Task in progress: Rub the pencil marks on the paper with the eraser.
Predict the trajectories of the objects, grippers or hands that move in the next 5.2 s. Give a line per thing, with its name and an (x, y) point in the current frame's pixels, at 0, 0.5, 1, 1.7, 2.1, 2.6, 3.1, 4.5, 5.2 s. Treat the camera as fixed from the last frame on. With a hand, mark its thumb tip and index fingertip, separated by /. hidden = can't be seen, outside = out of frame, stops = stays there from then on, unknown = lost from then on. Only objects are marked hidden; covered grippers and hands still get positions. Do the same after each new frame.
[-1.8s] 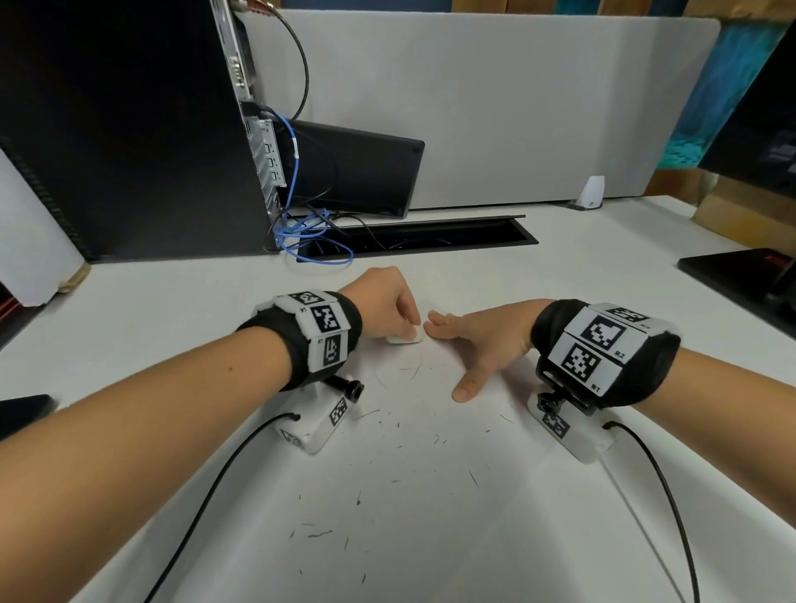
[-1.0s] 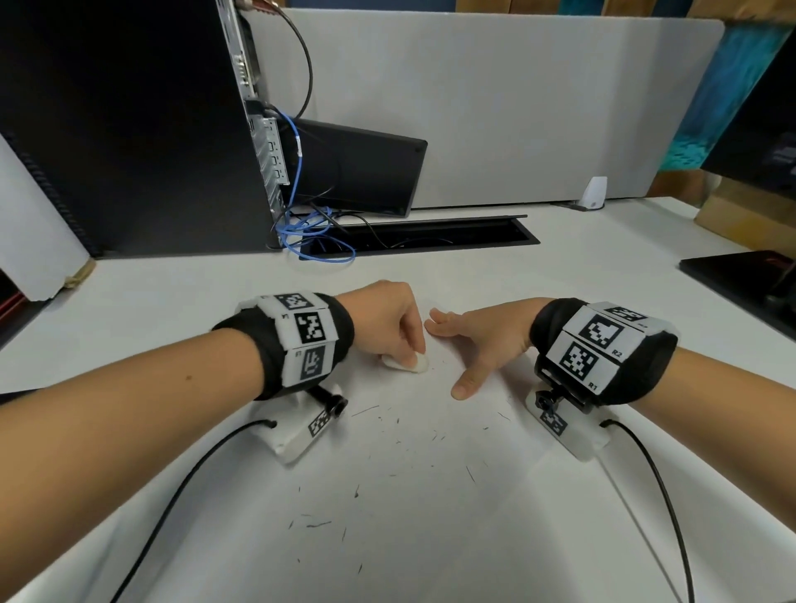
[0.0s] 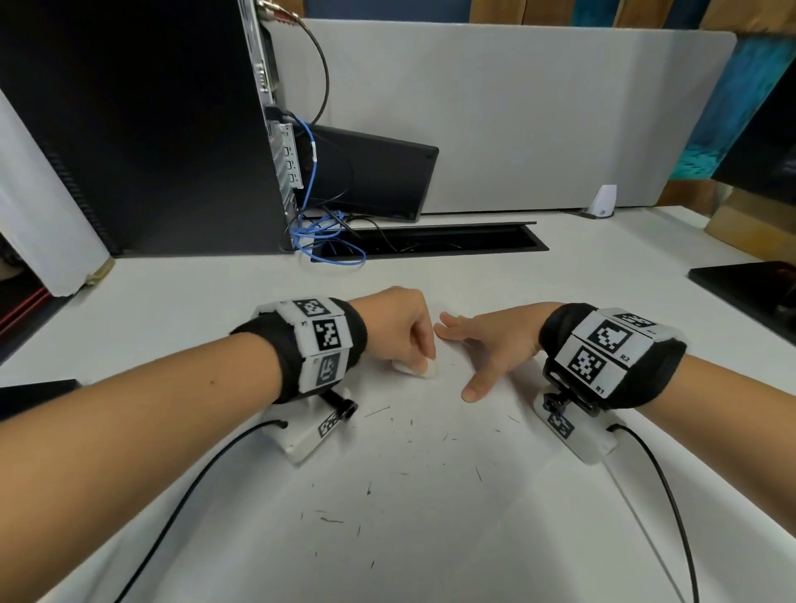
white eraser: (415, 368) (385, 351) (382, 351) (398, 355) (411, 380) (403, 366) (365, 327) (414, 368) (413, 345)
white sheet of paper: (388, 433) (373, 428) (353, 405) (350, 410) (350, 410) (350, 410) (363, 413) (390, 431) (390, 430)
left hand: (428, 359)/(434, 353) (401, 346)/(401, 337) (397, 347)/(396, 337) (415, 352)/(411, 343) (427, 372)/(426, 364) (421, 364)/(422, 361) (368, 328)/(375, 308) (407, 409)/(394, 327) (408, 409)/(395, 326)
right hand: (460, 397)/(436, 322) (453, 397)/(444, 325) (436, 395)/(416, 335) (438, 405)/(403, 333) (437, 406)/(400, 338) (437, 408)/(398, 337) (436, 353)/(425, 333) (409, 366)/(417, 362) (399, 346)/(412, 345)

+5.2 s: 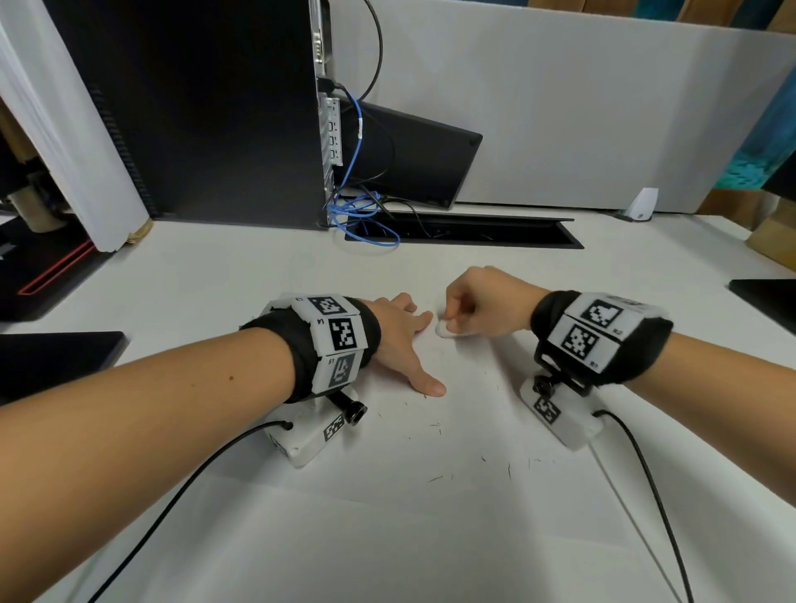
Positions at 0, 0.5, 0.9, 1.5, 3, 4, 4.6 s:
white eraser: (450, 329) (454, 332) (476, 332) (471, 329) (489, 319) (437, 360) (425, 342)
white sheet of paper: (420, 410) (420, 410) (428, 410) (424, 427) (409, 433) stops
left hand: (442, 391)/(430, 310) (442, 392)/(430, 311) (444, 389)/(426, 310) (445, 382)/(451, 321) (452, 387)/(451, 319) (415, 406)/(432, 326) (412, 401)/(424, 330)
right hand: (436, 329)/(450, 329) (438, 335)/(456, 334) (464, 333)/(470, 328) (456, 329)/(472, 329) (477, 316)/(490, 320) (424, 356)/(440, 352) (411, 341)/(429, 339)

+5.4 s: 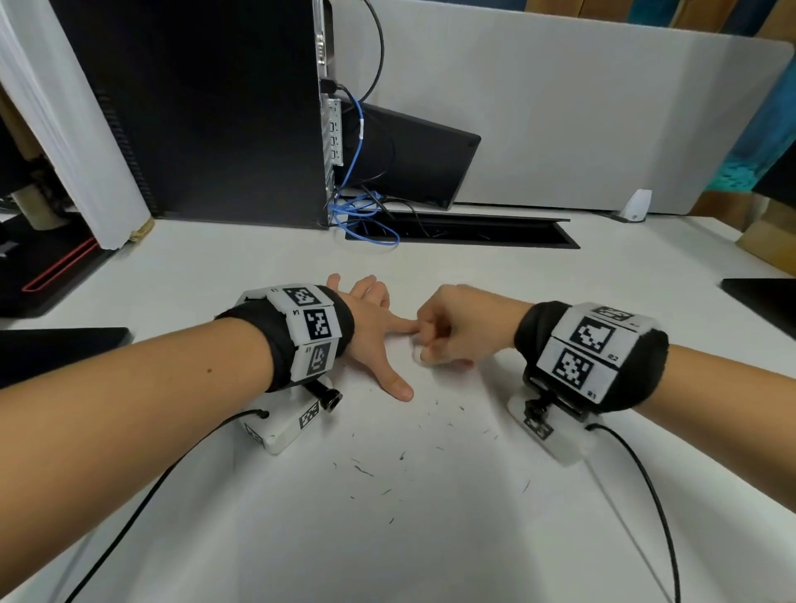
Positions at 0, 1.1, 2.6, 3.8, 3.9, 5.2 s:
white eraser: (423, 354) (444, 332) (474, 324) (494, 365) (486, 385) (440, 400)
white sheet of paper: (404, 423) (412, 442) (416, 424) (412, 424) (412, 423) (400, 417)
left hand: (411, 396)/(426, 324) (374, 417)/(389, 335) (414, 387)/(420, 316) (423, 397)/(433, 319) (422, 396)/(432, 319) (362, 445)/(385, 338)
right hand: (416, 348)/(434, 348) (449, 334)/(443, 328) (479, 324)/(475, 320) (495, 361)/(482, 364) (487, 378)/(475, 387) (438, 394)/(430, 399)

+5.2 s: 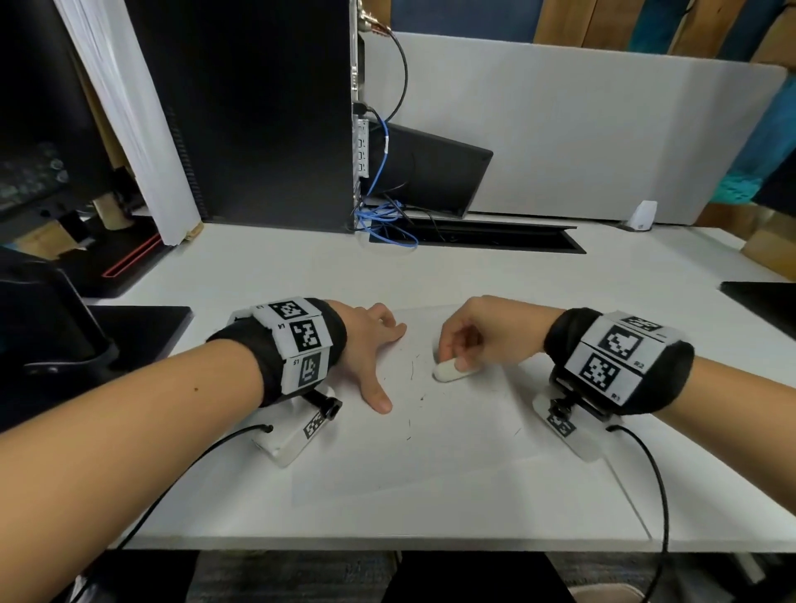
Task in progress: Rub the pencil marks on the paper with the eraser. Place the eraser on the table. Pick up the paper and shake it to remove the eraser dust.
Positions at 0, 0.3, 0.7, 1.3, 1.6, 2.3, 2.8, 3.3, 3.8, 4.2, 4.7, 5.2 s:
white eraser: (453, 370) (470, 340) (453, 288) (456, 301) (452, 303) (460, 278) (459, 259) (381, 267) (320, 272) stops
white sheet of paper: (417, 395) (427, 390) (427, 390) (427, 390) (427, 390) (427, 390) (427, 390) (427, 390) (427, 390) (427, 390) (427, 390) (443, 377)
left hand: (384, 408)/(404, 323) (399, 382)/(404, 321) (466, 303)/(463, 289) (455, 312)/(452, 308) (456, 318)/(449, 318) (455, 286)/(456, 286) (440, 261)/(441, 272) (390, 279)/(399, 282) (317, 275)/(313, 279) (309, 288)/(322, 282) (367, 352)/(303, 339) (359, 346)/(328, 340)
right hand: (451, 367)/(444, 368) (470, 337)/(465, 335) (466, 298)/(461, 289) (472, 294)/(463, 296) (461, 309)/(456, 312) (457, 285)/(479, 300) (451, 261)/(448, 260) (465, 272)/(474, 280) (473, 331)/(461, 331) (469, 326)/(454, 315) (529, 351)/(567, 315) (532, 353)/(580, 311)

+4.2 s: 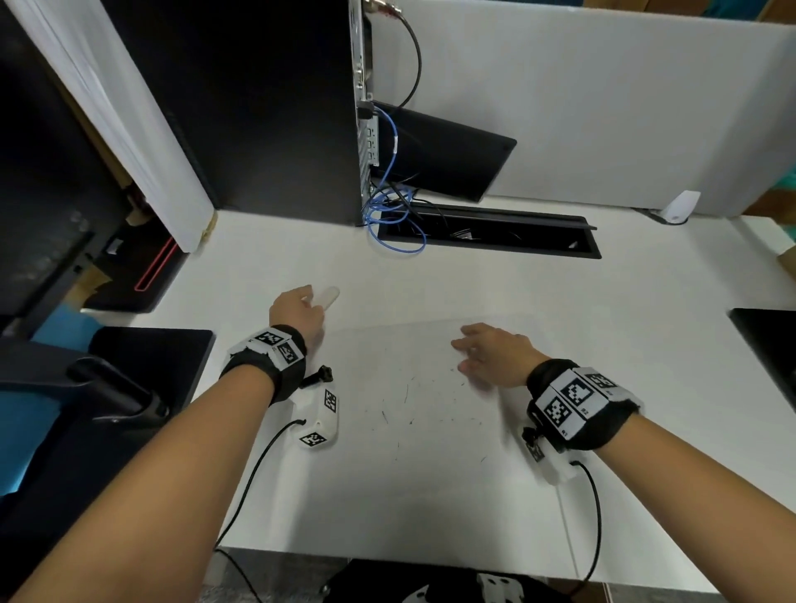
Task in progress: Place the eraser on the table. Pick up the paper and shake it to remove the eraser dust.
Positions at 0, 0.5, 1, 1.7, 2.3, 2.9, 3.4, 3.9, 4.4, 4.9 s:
white sheet of paper: (425, 393) (425, 393) (435, 386) (457, 305) (464, 279) (470, 273) (480, 253) (482, 223) (479, 242) (459, 244)
left hand: (315, 310)/(327, 306) (365, 375)/(311, 357) (359, 371)/(332, 358) (406, 292)/(390, 268) (389, 299)/(372, 285) (367, 265)/(342, 265) (379, 258)/(352, 236) (387, 256)/(375, 242) (372, 253)/(362, 244) (369, 255)/(364, 247)
right hand: (458, 362)/(448, 340) (509, 389)/(555, 347) (512, 390)/(569, 345) (529, 292)/(533, 275) (556, 328)/(565, 313) (594, 283)/(601, 266) (607, 262)/(628, 247) (555, 281)/(563, 276) (589, 265)/(602, 264) (617, 244)/(654, 199)

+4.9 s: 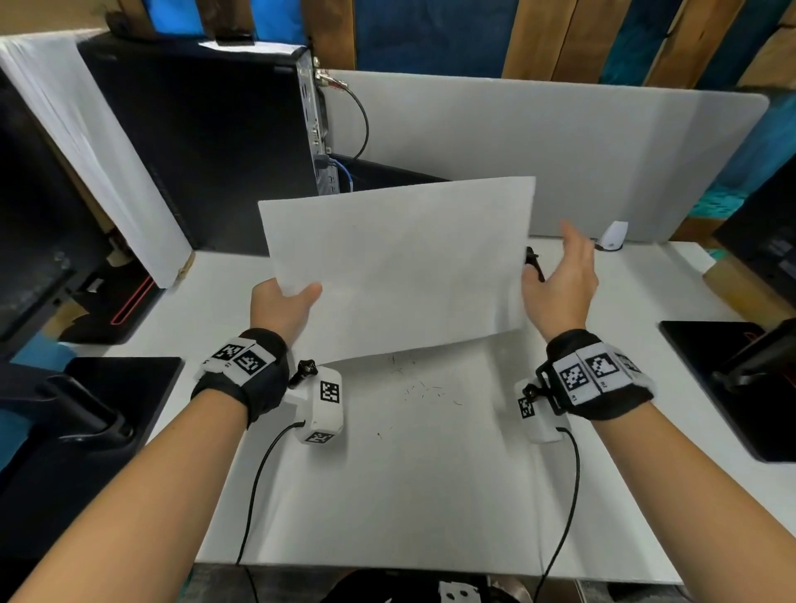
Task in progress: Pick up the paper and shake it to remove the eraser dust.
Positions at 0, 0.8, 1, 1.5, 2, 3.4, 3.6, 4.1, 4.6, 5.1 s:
white sheet of paper: (405, 271) (414, 242) (417, 251) (414, 233) (429, 259) (356, 259) (368, 272) (387, 282) (395, 285) (399, 280)
left hand: (320, 281)/(316, 275) (319, 257)/(319, 249) (319, 257)/(319, 248) (319, 255)/(319, 250) (324, 259)/(325, 252) (292, 272)/(288, 281) (310, 284)/(308, 292) (328, 302)/(323, 310) (340, 301)/(326, 293) (336, 304)/(330, 290)
right hand: (530, 264)/(556, 225) (389, 302)/(380, 270) (389, 353)/(372, 351) (375, 341)/(374, 351) (359, 299)/(353, 281) (399, 328)/(404, 319) (383, 392)/(370, 383) (390, 400)/(385, 381) (415, 422)/(422, 397) (395, 401)/(389, 381)

